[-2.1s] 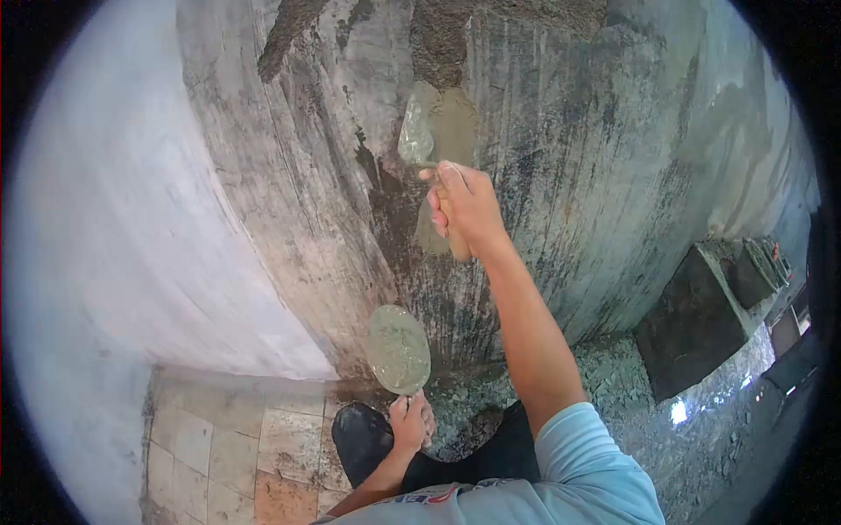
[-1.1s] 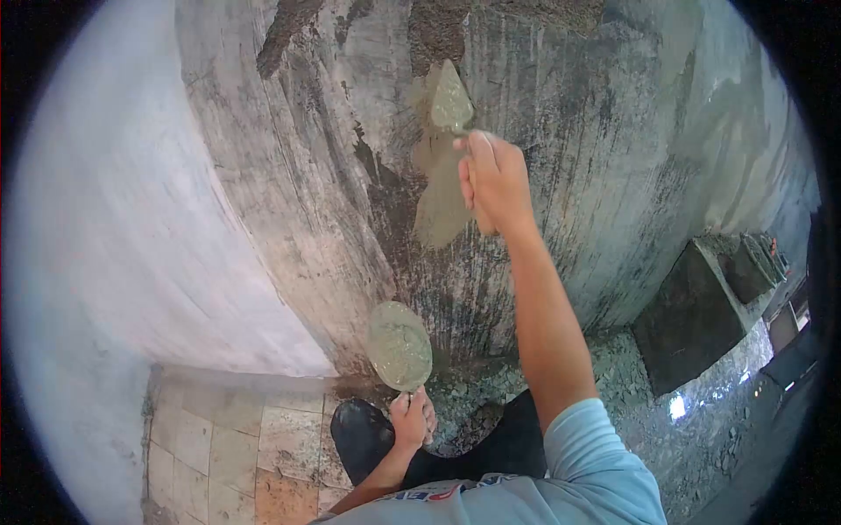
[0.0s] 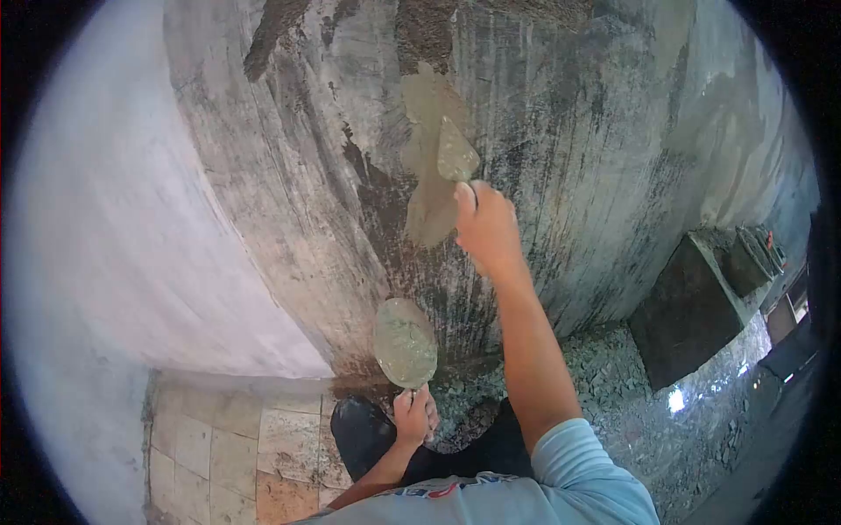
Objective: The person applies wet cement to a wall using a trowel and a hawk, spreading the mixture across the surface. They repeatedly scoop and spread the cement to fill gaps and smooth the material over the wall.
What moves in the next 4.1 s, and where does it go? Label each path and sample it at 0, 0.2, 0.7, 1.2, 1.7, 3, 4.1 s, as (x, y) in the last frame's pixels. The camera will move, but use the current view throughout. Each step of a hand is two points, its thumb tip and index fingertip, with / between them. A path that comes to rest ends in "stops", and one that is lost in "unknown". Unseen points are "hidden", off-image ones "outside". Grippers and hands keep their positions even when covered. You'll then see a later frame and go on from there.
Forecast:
small pointed trowel with wooden handle: (457, 160) (459, 155) (415, 151) (435, 107) (439, 183) (446, 357) (423, 95)
large oval trowel (hawk): (405, 343) (398, 345) (395, 344) (404, 343) (406, 339) (400, 334) (401, 323)
left hand: (424, 385)/(425, 401) (418, 386)/(420, 401) (415, 384)/(417, 400) (423, 385)/(425, 400) (424, 379)/(425, 394) (420, 375)/(420, 388) (419, 366)/(418, 386)
right hand: (463, 187)/(466, 204) (477, 184)/(466, 205) (435, 174)/(431, 191) (455, 121)/(459, 145) (449, 208)/(460, 215) (463, 374)/(467, 363) (442, 120)/(427, 130)

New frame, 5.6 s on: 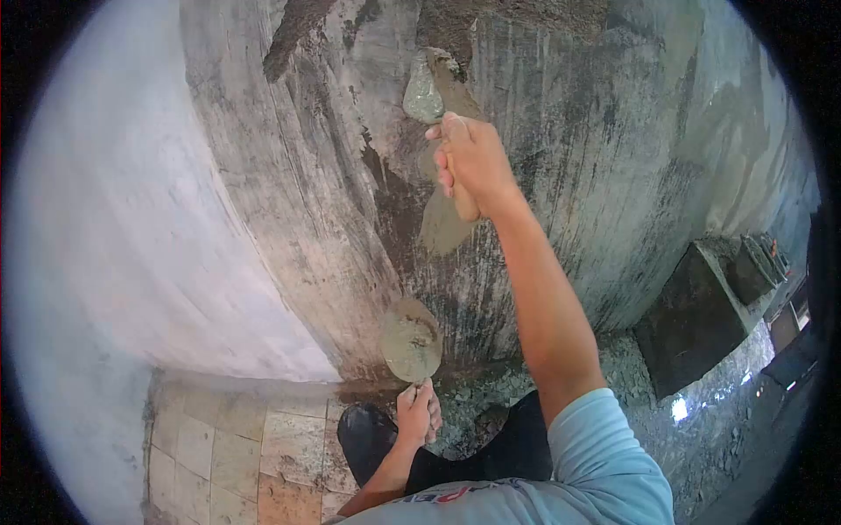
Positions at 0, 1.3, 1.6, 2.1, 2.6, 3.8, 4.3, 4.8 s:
small pointed trowel with wooden handle: (422, 102) (422, 60) (410, 98) (420, 56) (458, 83) (504, 85) (517, 76) (494, 74)
right hand: (446, 117)/(430, 140) (442, 77)/(422, 95) (423, 113)/(404, 133) (445, 72)/(423, 91) (469, 106)/(473, 118) (522, 99)/(543, 102) (537, 85)/(555, 89) (523, 84)/(534, 108)

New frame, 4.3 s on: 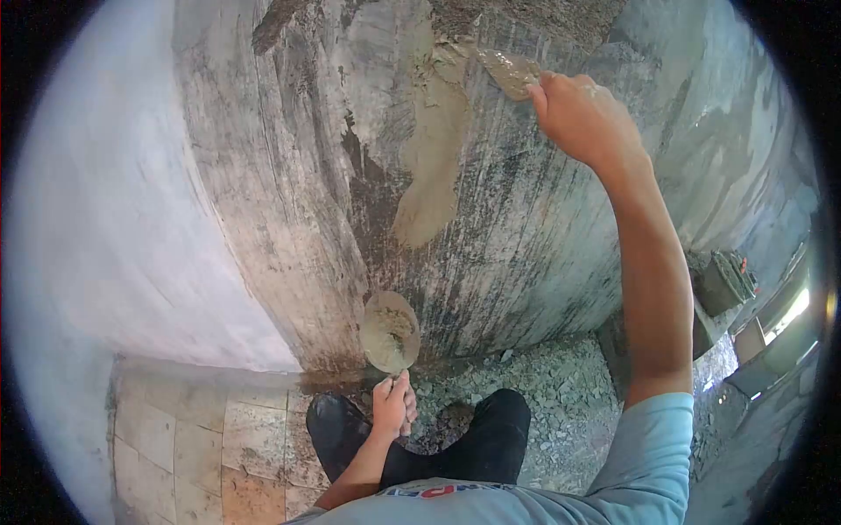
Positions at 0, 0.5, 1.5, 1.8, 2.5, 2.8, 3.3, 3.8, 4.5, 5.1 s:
small pointed trowel with wooden handle: (516, 76) (494, 71) (417, 133) (434, 66) (443, 88) (440, 53) (431, 148) (454, 90) (458, 90) (461, 153)
large oval trowel (hawk): (389, 332) (391, 334) (373, 341) (372, 342) (359, 342) (366, 336) (371, 328) (367, 341) (372, 337) (380, 334)
left hand: (404, 373)/(403, 392) (407, 374)/(406, 393) (388, 379)/(389, 399) (388, 382)/(388, 401) (376, 381)/(377, 400) (380, 375)/(381, 394) (386, 364)/(386, 383) (385, 379)/(385, 397) (388, 377)/(388, 394) (393, 375)/(392, 394)
right hand: (536, 88)/(552, 94) (523, 84)/(528, 109) (449, 144)/(439, 170) (458, 83)/(441, 106) (459, 112)/(448, 136) (461, 68)/(463, 96) (439, 169)/(454, 178) (480, 114)/(489, 134) (481, 119)/(486, 131) (458, 187)/(475, 190)

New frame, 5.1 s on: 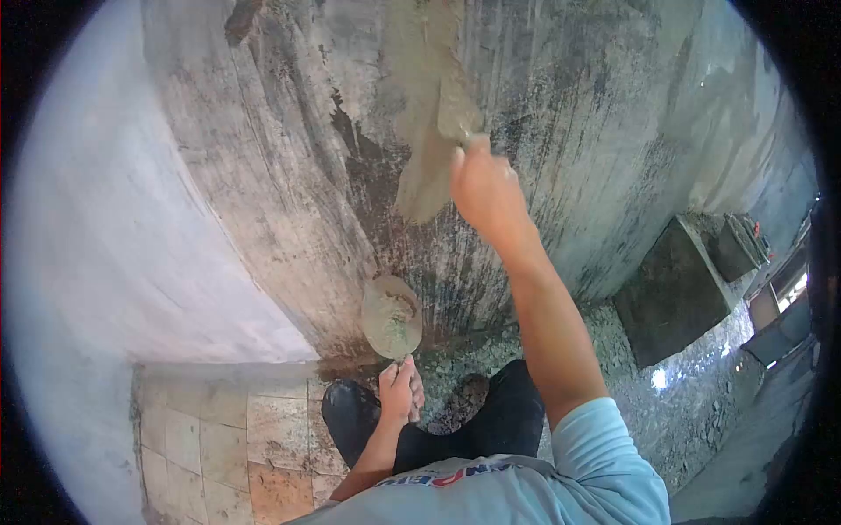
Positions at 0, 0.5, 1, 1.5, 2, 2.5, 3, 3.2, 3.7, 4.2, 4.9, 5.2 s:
small pointed trowel with wooden handle: (459, 121) (459, 28) (463, 104) (474, 47) (447, 125) (454, 44) (469, 93) (464, 99) (449, 183) (444, 17) (468, 81) (440, 79)
right hand: (459, 157)/(478, 158) (458, 60)/(465, 84) (462, 138)/(480, 142) (486, 74)/(498, 93) (446, 158)/(461, 167) (453, 68)/(465, 88) (472, 127)/(489, 129) (464, 132)/(481, 137) (448, 216)/(462, 218) (455, 39)/(461, 61) (472, 107)/(489, 106) (448, 102)/(460, 110)

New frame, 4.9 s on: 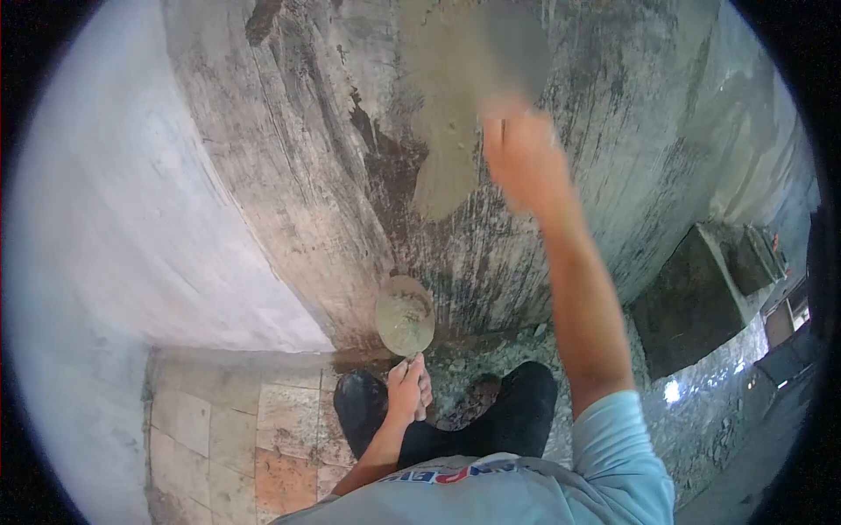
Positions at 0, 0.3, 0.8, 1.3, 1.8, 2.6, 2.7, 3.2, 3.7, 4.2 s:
small pointed trowel with wooden handle: (481, 81) (455, 79) (466, 228) (466, 90) (471, 240) (452, 202) (448, 219) (476, 94) (471, 203) (461, 289)
right hand: (485, 107)/(502, 106) (462, 102)/(476, 110) (466, 260)/(481, 252) (465, 121)/(480, 122) (468, 263)/(483, 255) (455, 230)/(469, 231) (448, 250)/(461, 250) (482, 123)/(503, 125) (470, 231)/(484, 233) (463, 310)/(467, 320)

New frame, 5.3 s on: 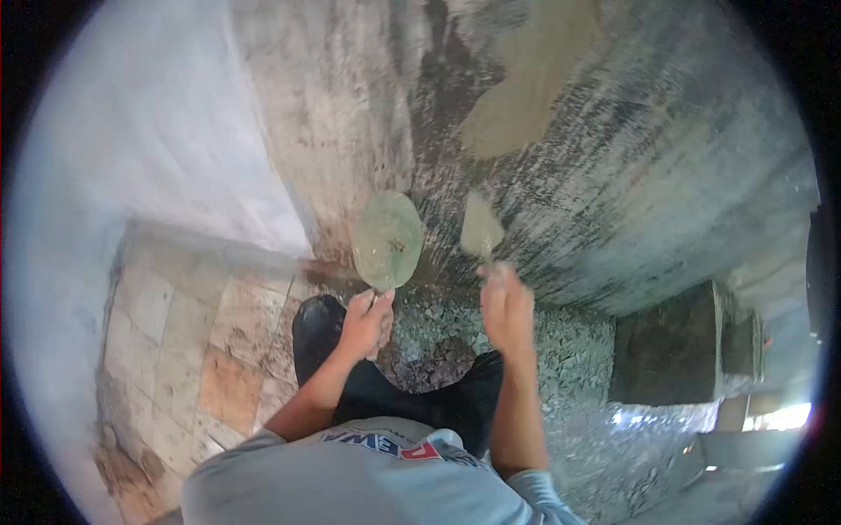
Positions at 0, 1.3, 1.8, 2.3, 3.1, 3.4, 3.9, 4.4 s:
small pointed trowel with wooden handle: (482, 234) (532, 218) hidden outside (533, 89) (589, 13) hidden outside
large oval trowel (hawk): (388, 240) (436, 251) (406, 253) (393, 247) (345, 201) (169, 8) hidden hidden
left hand: (391, 292)/(382, 310) (425, 312)/(420, 326) (404, 308)/(397, 324) (393, 303)/(386, 321) (345, 280)/(339, 303) (72, 139)/(34, 213) unknown
right hand: (489, 279)/(486, 278) (518, 251)/(533, 248) unknown

